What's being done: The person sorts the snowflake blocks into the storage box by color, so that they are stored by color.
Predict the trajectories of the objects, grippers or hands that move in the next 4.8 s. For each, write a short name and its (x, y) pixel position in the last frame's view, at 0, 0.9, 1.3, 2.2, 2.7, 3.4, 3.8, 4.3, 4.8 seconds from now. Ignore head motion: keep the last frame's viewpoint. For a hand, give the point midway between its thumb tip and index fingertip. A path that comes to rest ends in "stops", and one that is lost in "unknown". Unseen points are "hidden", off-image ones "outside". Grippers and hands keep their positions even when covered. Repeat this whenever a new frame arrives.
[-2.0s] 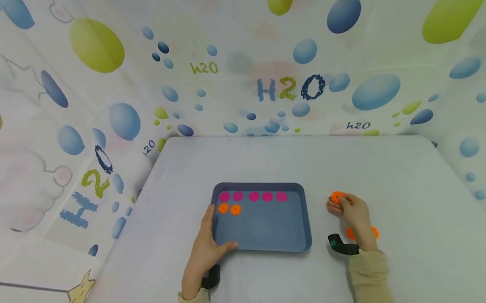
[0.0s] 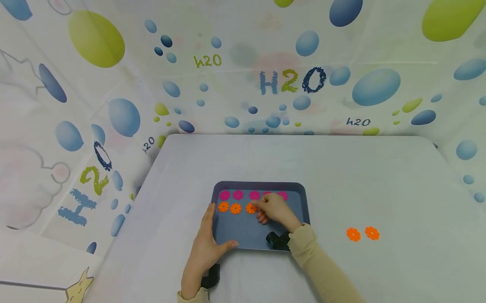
orange snowflake block: (353, 235) (353, 235) (354, 234) (354, 231) (354, 230) (299, 190) (272, 195) (270, 205) (271, 207)
right hand: (249, 208) (298, 188) (331, 198) (348, 227) (346, 229) (294, 191) (267, 197) (267, 209) (287, 192)

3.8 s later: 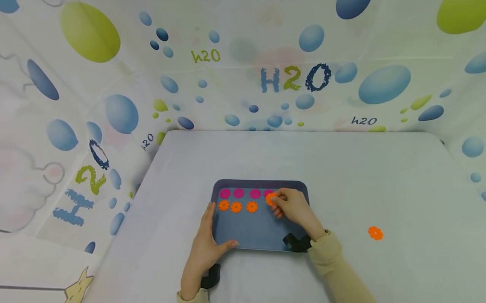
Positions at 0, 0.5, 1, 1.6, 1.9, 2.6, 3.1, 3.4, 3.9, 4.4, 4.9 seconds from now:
orange snowflake block: (271, 199) (269, 208) stops
orange snowflake block: (376, 233) (376, 233) (376, 233) (376, 233) (376, 233) (373, 231) (358, 223) (343, 205) (310, 186) (283, 205) (283, 211)
right hand: (266, 200) (265, 212) (286, 196) (358, 190) (363, 213) (367, 229) (350, 224) (334, 207) (304, 186) (280, 206) (281, 212)

